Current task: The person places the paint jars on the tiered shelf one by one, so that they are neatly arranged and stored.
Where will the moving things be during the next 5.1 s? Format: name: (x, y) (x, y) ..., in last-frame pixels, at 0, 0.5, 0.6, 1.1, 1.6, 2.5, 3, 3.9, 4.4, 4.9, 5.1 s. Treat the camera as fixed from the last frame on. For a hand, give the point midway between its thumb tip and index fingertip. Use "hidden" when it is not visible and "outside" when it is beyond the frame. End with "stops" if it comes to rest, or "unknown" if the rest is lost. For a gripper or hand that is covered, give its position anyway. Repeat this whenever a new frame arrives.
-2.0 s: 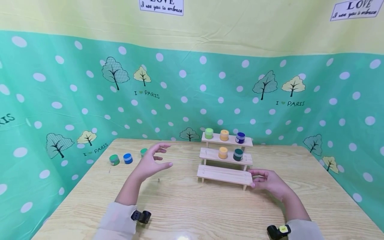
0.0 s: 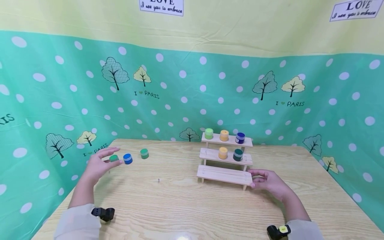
green paint jar: (114, 159) (114, 159) (114, 159) (114, 159) (114, 159) (114, 158) (120, 159) (134, 159) (141, 158) (149, 158) (153, 159)
left hand: (116, 155) (112, 155) (112, 156) (112, 157) (112, 160) (112, 158) (118, 159) (132, 159) (139, 159) (147, 159) (152, 160)

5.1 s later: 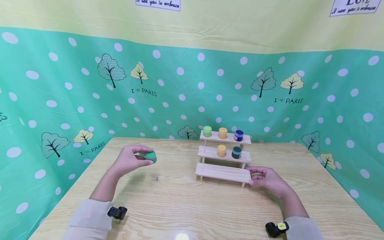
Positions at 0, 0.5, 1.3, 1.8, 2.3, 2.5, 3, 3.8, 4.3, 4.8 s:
green paint jar: (151, 157) (161, 158) (180, 158) (191, 157) (197, 155) (199, 153) (201, 149) (206, 149) stops
left hand: (150, 158) (160, 160) (180, 159) (191, 159) (197, 156) (199, 155) (202, 150) (206, 150) (204, 148) (199, 151)

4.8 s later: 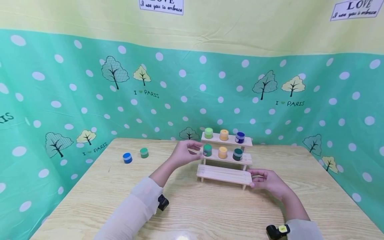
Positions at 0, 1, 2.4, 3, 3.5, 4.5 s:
left hand: (201, 152) (188, 153) (152, 153) (135, 151) (129, 153) (125, 155)

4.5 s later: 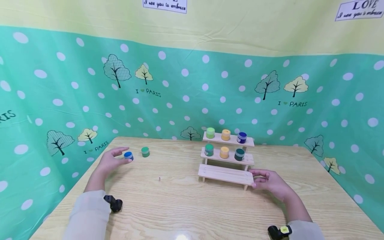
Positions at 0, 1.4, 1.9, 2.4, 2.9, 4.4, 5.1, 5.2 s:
blue paint jar: (128, 157) (131, 158) (134, 158) (140, 159) (148, 160) (176, 163) (193, 169) (195, 169)
left hand: (126, 154) (128, 157) (131, 157) (136, 158) (145, 158) (174, 165) (192, 170) (195, 171)

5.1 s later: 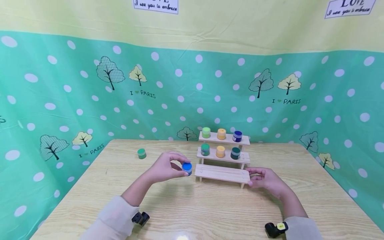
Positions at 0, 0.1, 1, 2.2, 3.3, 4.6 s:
blue paint jar: (187, 169) (190, 169) (211, 170) (224, 170) (228, 172) (228, 171)
left hand: (187, 170) (190, 171) (212, 172) (225, 171) (227, 170) (206, 166)

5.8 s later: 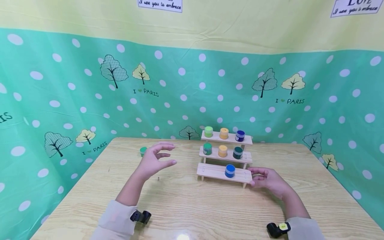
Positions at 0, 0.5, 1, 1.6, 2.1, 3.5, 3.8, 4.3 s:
left hand: (173, 155) (157, 152) (149, 152) (145, 151) (144, 149) (143, 152) (146, 154) (147, 152)

